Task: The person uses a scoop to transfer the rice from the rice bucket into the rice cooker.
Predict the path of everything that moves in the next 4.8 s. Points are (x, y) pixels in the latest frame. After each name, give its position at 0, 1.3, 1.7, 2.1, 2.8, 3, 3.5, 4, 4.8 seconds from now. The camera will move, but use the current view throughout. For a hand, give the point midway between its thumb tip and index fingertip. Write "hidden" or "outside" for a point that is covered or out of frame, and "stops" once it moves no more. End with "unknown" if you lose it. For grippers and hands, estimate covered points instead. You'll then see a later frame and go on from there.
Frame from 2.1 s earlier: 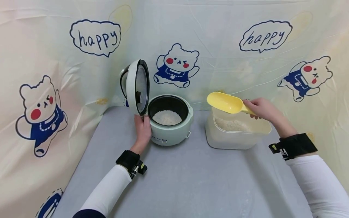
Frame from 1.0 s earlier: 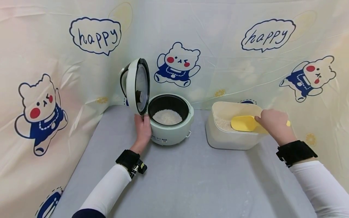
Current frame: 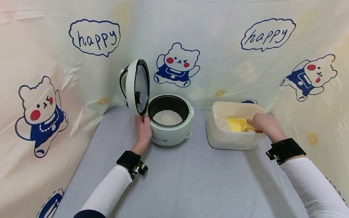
yellow plastic scoop: (242, 125) (235, 124) (235, 124) (236, 123) (239, 118) (241, 116) (242, 113) (233, 109) (203, 107)
right hand: (247, 126) (237, 126) (238, 125) (240, 125) (245, 122) (246, 121) (248, 119) (237, 113) (211, 108)

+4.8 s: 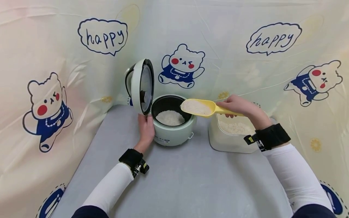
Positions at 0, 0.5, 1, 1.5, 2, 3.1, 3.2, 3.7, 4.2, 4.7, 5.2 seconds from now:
yellow plastic scoop: (207, 108) (198, 104) (194, 102) (192, 99) (191, 98) (190, 101) (192, 102) (208, 104) (234, 104) (255, 107) (260, 120)
right hand: (214, 109) (206, 105) (201, 103) (201, 99) (199, 99) (198, 103) (201, 104) (218, 106) (244, 109) (268, 110) (270, 120)

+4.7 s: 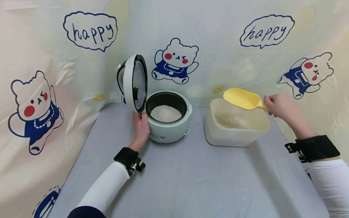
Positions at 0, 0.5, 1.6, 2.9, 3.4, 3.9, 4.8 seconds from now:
yellow plastic scoop: (249, 101) (254, 114) (249, 122) (236, 122) (233, 121) (233, 120) (238, 115)
right hand: (262, 104) (264, 113) (254, 120) (241, 122) (236, 122) (237, 122) (243, 120)

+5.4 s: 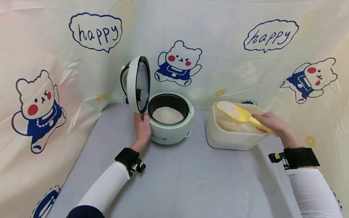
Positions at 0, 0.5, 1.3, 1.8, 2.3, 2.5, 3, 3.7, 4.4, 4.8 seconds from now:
yellow plastic scoop: (243, 116) (233, 110) (205, 107) (197, 103) (195, 99) (195, 99) (192, 98) (186, 94) (189, 99) (202, 100)
right hand: (249, 121) (240, 114) (213, 107) (205, 101) (203, 97) (203, 96) (202, 93) (195, 92) (199, 98) (212, 102)

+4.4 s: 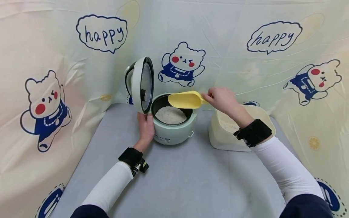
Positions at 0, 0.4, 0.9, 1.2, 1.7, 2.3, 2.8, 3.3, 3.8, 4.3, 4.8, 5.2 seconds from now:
yellow plastic scoop: (193, 99) (205, 101) (234, 107) (250, 111) (254, 123) (247, 127) (242, 127) (239, 126) (238, 125) (240, 123) (243, 120) (247, 117)
right hand: (203, 99) (215, 103) (243, 111) (259, 115) (263, 123) (252, 126) (246, 128) (242, 127) (241, 127) (244, 126) (248, 123) (253, 122)

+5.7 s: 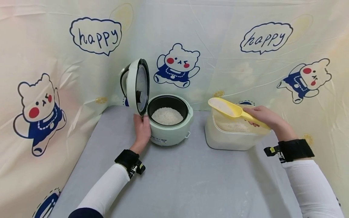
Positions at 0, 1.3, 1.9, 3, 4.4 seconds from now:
yellow plastic scoop: (234, 110) (192, 100) (189, 94) (192, 98) (200, 126)
right hand: (240, 115) (199, 98) (197, 92) (200, 102) (206, 138)

